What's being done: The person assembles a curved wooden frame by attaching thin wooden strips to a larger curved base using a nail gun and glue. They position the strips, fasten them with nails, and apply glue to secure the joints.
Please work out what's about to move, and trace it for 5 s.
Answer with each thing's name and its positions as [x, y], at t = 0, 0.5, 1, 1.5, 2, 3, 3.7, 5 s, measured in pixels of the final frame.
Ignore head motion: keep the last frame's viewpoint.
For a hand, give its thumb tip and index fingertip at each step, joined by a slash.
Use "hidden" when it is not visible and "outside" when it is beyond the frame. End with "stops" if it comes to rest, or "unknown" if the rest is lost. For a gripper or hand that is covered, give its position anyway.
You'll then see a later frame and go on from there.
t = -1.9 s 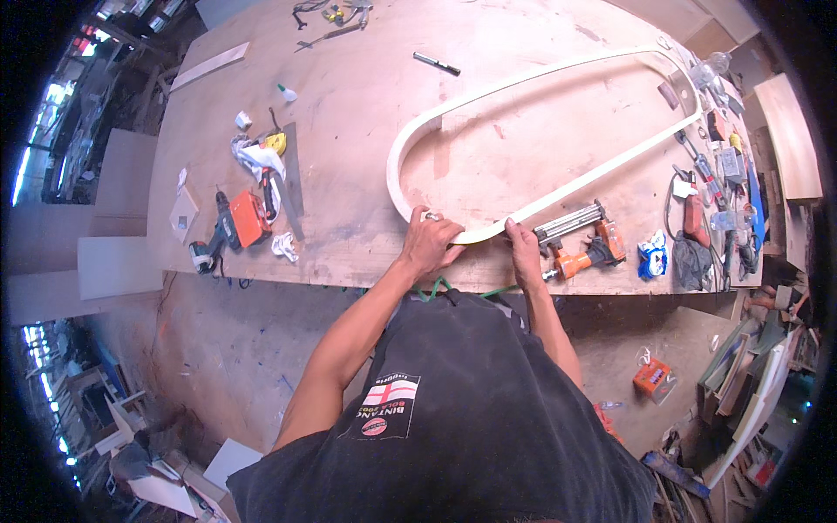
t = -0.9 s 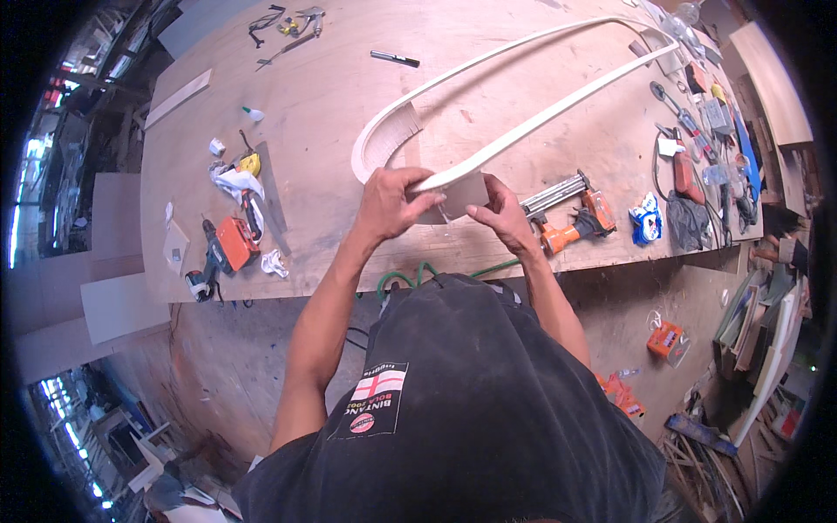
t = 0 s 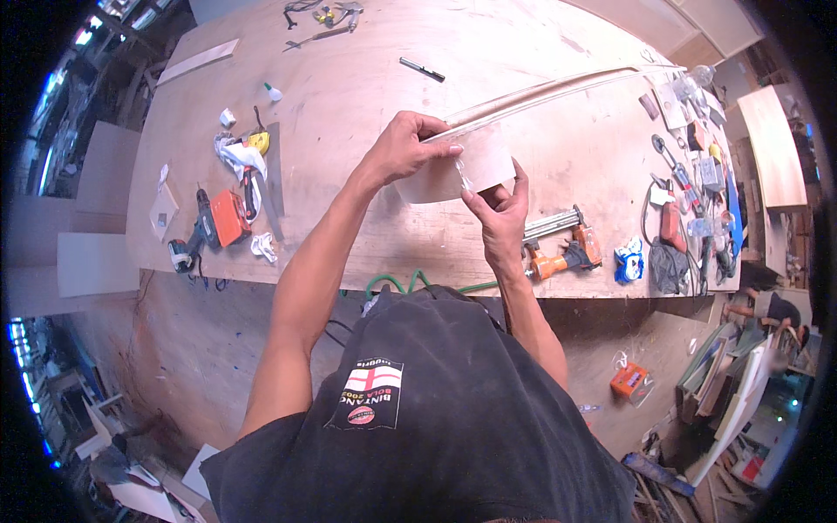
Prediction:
oval wooden frame with curved plywood end: [510, 120] [498, 119] [498, 116] [499, 116] [501, 120] [518, 109] [513, 106] [461, 128]
left hand: [460, 152]/[456, 143] [463, 143]/[459, 136] [458, 129]/[458, 132] [459, 130]/[458, 129] [460, 135]/[460, 129] [459, 153]/[455, 128] [445, 136]/[443, 118] [399, 186]/[417, 181]
right hand: [467, 193]/[505, 159] [470, 181]/[506, 150] [471, 177]/[506, 146] [472, 179]/[507, 148] [472, 181]/[506, 149] [467, 174]/[505, 140] [466, 163]/[499, 119] [406, 177]/[425, 140]

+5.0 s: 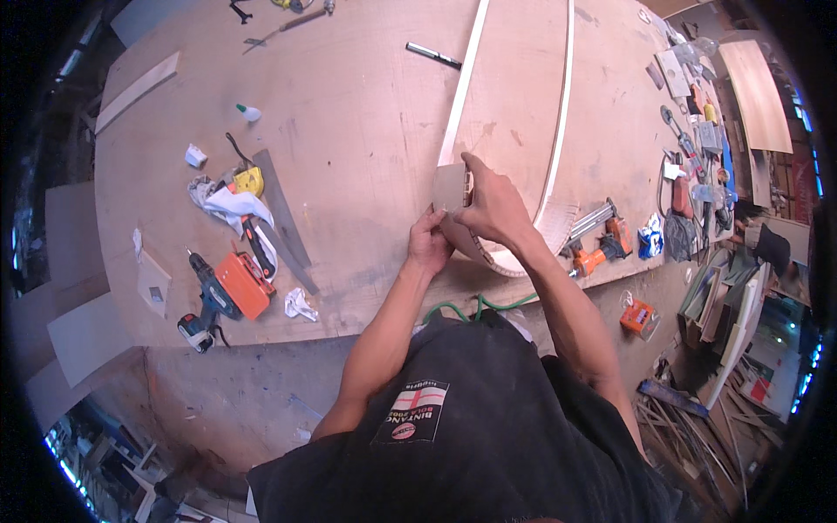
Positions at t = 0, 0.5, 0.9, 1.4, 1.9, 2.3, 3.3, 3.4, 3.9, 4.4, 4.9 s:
oval wooden frame with curved plywood end: [505, 137] [512, 172] [512, 177] [512, 187] [510, 190] [509, 191] [509, 196] [511, 190] [510, 147] [521, 135] [523, 133]
left hand: [439, 208]/[452, 194] [444, 222]/[437, 180] [447, 226]/[463, 178] [446, 226]/[466, 204] [445, 225]/[459, 206] [445, 225]/[459, 206] [453, 220]/[467, 204] [453, 219]/[476, 200] [434, 213]/[422, 180] [493, 239]/[447, 224] [476, 238]/[447, 226]
right hand: [462, 210]/[470, 157] [460, 223]/[470, 175] [458, 243]/[484, 185] [458, 244]/[467, 229] [456, 238]/[464, 236] [456, 239]/[465, 238] [463, 236]/[473, 234] [464, 234]/[474, 231] [495, 218]/[501, 204] [481, 173]/[475, 153] [454, 185]/[446, 176]

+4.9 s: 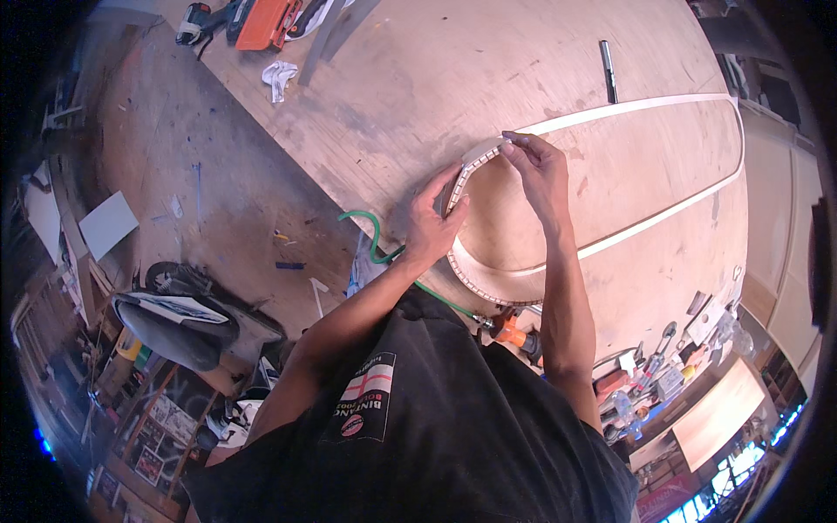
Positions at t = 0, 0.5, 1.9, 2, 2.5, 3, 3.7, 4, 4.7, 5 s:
left hand: [465, 200]/[458, 164] [463, 209]/[448, 194] [468, 208]/[454, 167] [471, 208]/[457, 165] [480, 209]/[455, 165] [482, 216]/[454, 164] [485, 215]/[457, 163] [473, 201]/[452, 158] [468, 187]/[465, 164] [470, 187]/[465, 166]
right hand: [504, 146]/[506, 135] [506, 152]/[507, 142] [507, 185]/[507, 172] [490, 181]/[492, 169] [489, 185]/[483, 186] [490, 196]/[483, 191] [489, 192]/[480, 188] [507, 173]/[517, 159] [492, 159]/[492, 146] [491, 160]/[490, 148]

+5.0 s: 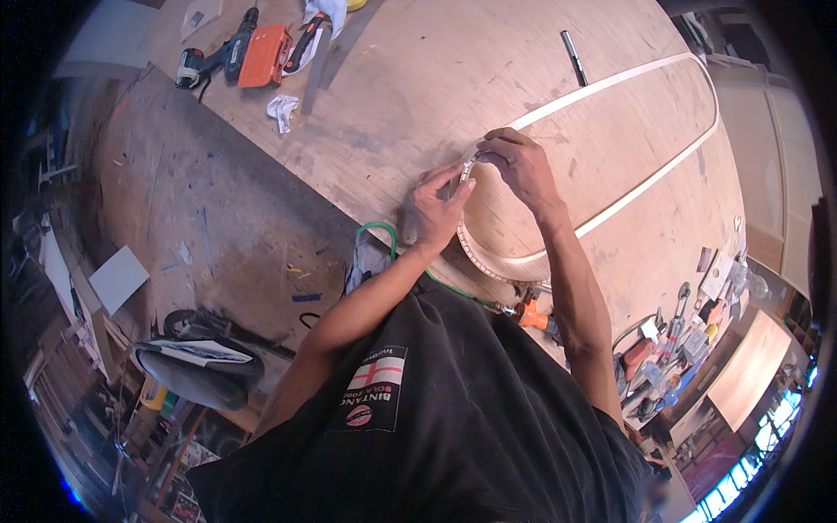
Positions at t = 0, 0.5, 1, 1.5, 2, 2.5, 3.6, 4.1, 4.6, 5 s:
oval wooden frame with curved plywood end: [588, 162] [587, 164] [562, 180] [567, 184] [565, 173] stops
left hand: [472, 184]/[464, 166] [467, 179]/[460, 160] [442, 156]/[433, 142] [425, 138]/[421, 127] [421, 133]/[419, 129] [443, 140]/[439, 137] [278, 147]/[280, 142] [313, 167]/[306, 160] [329, 173]/[323, 174] [343, 181]/[331, 165]
right hand: [487, 157]/[484, 146] [483, 154]/[478, 143] [532, 245]/[542, 233] [595, 393]/[599, 386] [535, 346]/[532, 339] [551, 363]/[536, 360] [521, 323]/[501, 313] [511, 325]/[493, 311] [494, 314]/[475, 298] [508, 267]/[492, 249]

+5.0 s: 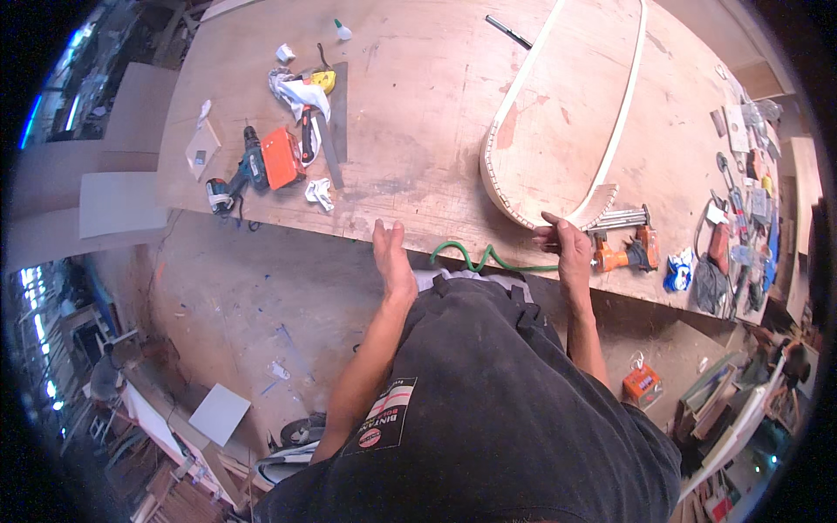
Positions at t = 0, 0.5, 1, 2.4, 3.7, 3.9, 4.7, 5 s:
oval wooden frame with curved plywood end: [565, 115] [565, 115] [554, 151] [549, 157] [559, 134] [556, 103] [562, 89] [562, 89]
left hand: [397, 224]/[381, 220] [460, 168]/[482, 141] [480, 160]/[500, 159] [495, 164]/[504, 157] [500, 164]/[506, 162] [509, 168]/[511, 166] [449, 180]/[455, 139] [333, 228]/[306, 237]
right hand: [563, 220]/[544, 216] [550, 195]/[553, 187] [492, 185]/[506, 177] [500, 183]/[505, 182] [506, 184]/[513, 182] [511, 183]/[518, 182] [568, 228]/[571, 223] [616, 304]/[620, 302]

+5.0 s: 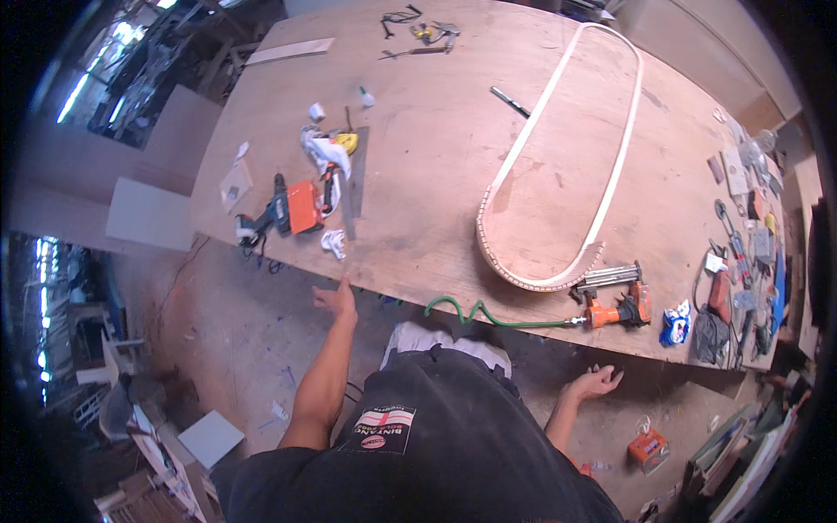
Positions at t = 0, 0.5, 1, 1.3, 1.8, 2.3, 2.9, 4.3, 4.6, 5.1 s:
left hand: [346, 275]/[320, 280] [379, 267]/[364, 262] [321, 298]/[327, 288] [279, 357]/[277, 358] [273, 414]/[281, 418] [217, 368]/[224, 370] [162, 225]/[164, 226] [226, 50]/[240, 54] [231, 60]/[240, 64] [222, 104]/[217, 108]
right hand: [611, 364]/[616, 363] [599, 335]/[593, 334] [425, 290]/[438, 301] [392, 296]/[406, 305] [313, 266]/[312, 261] [193, 243]/[197, 240] [244, 260]/[249, 263] [230, 44]/[240, 47] [258, 60]/[264, 63] [279, 79]/[283, 79]

